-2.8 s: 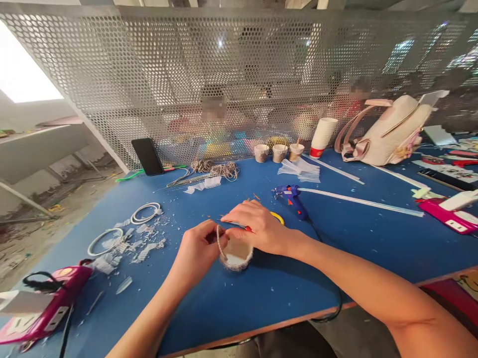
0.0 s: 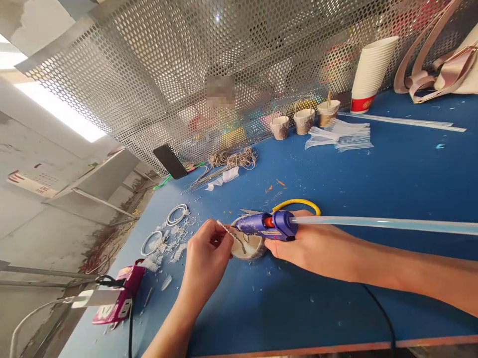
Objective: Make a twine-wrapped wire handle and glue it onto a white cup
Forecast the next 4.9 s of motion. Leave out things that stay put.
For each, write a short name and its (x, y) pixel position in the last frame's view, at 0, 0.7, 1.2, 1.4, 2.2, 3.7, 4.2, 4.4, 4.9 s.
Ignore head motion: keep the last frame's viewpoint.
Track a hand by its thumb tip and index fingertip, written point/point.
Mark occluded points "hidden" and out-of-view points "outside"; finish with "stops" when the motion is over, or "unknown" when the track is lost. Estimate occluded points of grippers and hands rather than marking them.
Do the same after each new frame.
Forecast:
small wrapped white paper cup: (247, 246) (245, 243) (247, 237) (245, 235) (233, 219) stops
twine-wrapped wire handle: (227, 231) (223, 231) (221, 233) (216, 236) (206, 278) (209, 281) (210, 287) (207, 284) (211, 287)
blue hot glue gun: (267, 225) (266, 232) (267, 228) (266, 227) (249, 251) (256, 256) stops
left hand: (232, 233)/(231, 239) (232, 231)/(231, 236) (237, 227)/(234, 229) (236, 225)/(238, 227) (215, 234)/(213, 237) (215, 238)/(213, 237) stops
right hand: (278, 245)/(279, 258) (284, 248)/(277, 261) (277, 244)/(274, 258) (271, 237)/(276, 249) (262, 252)/(263, 256) (266, 256)/(269, 262) stops

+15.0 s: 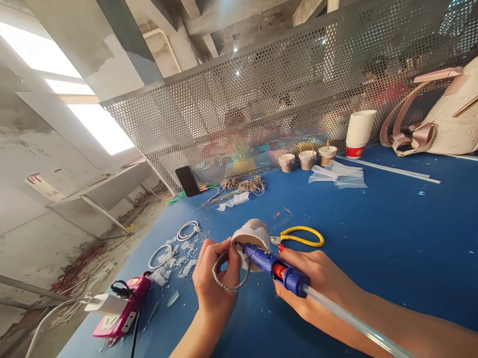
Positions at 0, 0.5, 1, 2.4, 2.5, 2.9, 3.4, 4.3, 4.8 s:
small wrapped white paper cup: (252, 239) (250, 245) (251, 242) (269, 256) (270, 257) (272, 258) stops
twine-wrapped wire handle: (226, 284) (234, 244) (238, 232) (252, 246) (254, 246) (258, 245) (260, 245) (272, 241) (271, 240)
blue hot glue gun: (276, 268) (290, 230) (297, 227) (309, 225) (312, 224) (317, 219) (310, 226) (299, 236) (299, 237)
left hand: (233, 247)/(234, 247) (235, 242)/(242, 241) (240, 234)/(243, 236) (250, 252)/(256, 252) (250, 253)/(256, 252) (253, 252)/(257, 252) (256, 256)/(259, 249) (265, 253)/(263, 257) (260, 257)/(261, 264)
right hand: (282, 277)/(284, 282) (283, 245)/(302, 265) (292, 241)/(309, 262) (298, 238)/(299, 249) (299, 236)/(297, 243) (303, 232)/(300, 226) unknown

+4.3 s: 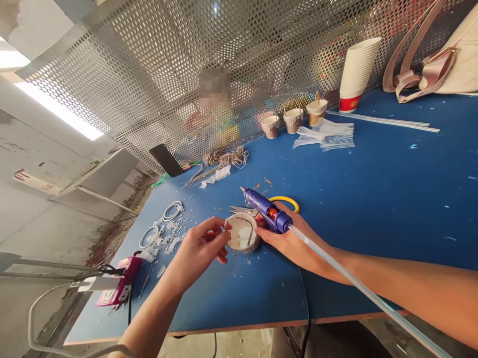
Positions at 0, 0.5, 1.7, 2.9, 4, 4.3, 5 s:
small wrapped white paper cup: (243, 233) (242, 233) (240, 238) (234, 236) (230, 238) stops
twine-wrapped wire handle: (240, 219) (240, 217) (237, 221) (231, 211) (226, 220) stops
blue hot glue gun: (268, 211) (268, 211) (267, 222) hidden (240, 236) (240, 234) (244, 236)
left hand: (231, 232)/(232, 235) (228, 235)/(229, 241) (224, 238)/(228, 247) (224, 238)/(226, 251) (222, 238)/(223, 254) stops
right hand: (257, 229)/(260, 221) (257, 229)/(259, 221) (257, 238)/(250, 222) unknown

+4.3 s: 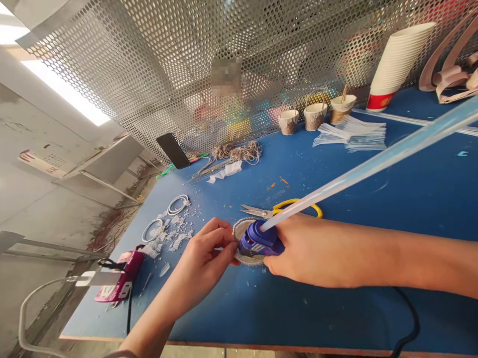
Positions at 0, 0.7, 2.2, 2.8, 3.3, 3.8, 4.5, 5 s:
twine-wrapped wire handle: (242, 220) (242, 220) (242, 231) (238, 242) (231, 228) (230, 228) (224, 222) (223, 233)
blue hot glue gun: (260, 240) (262, 240) (275, 246) (275, 247) (270, 247) (265, 247) (263, 248) (261, 250)
left hand: (237, 244)/(239, 261) (239, 243)/(236, 263) (234, 249)/(241, 259) (232, 253)/(242, 261) (230, 251)/(239, 259) (229, 251)/(239, 257) (232, 248)/(236, 255) (232, 248)/(238, 246)
right hand: (274, 261)/(275, 268) (297, 263)/(290, 277) (302, 258)/(298, 276) (284, 263)/(290, 271) unknown

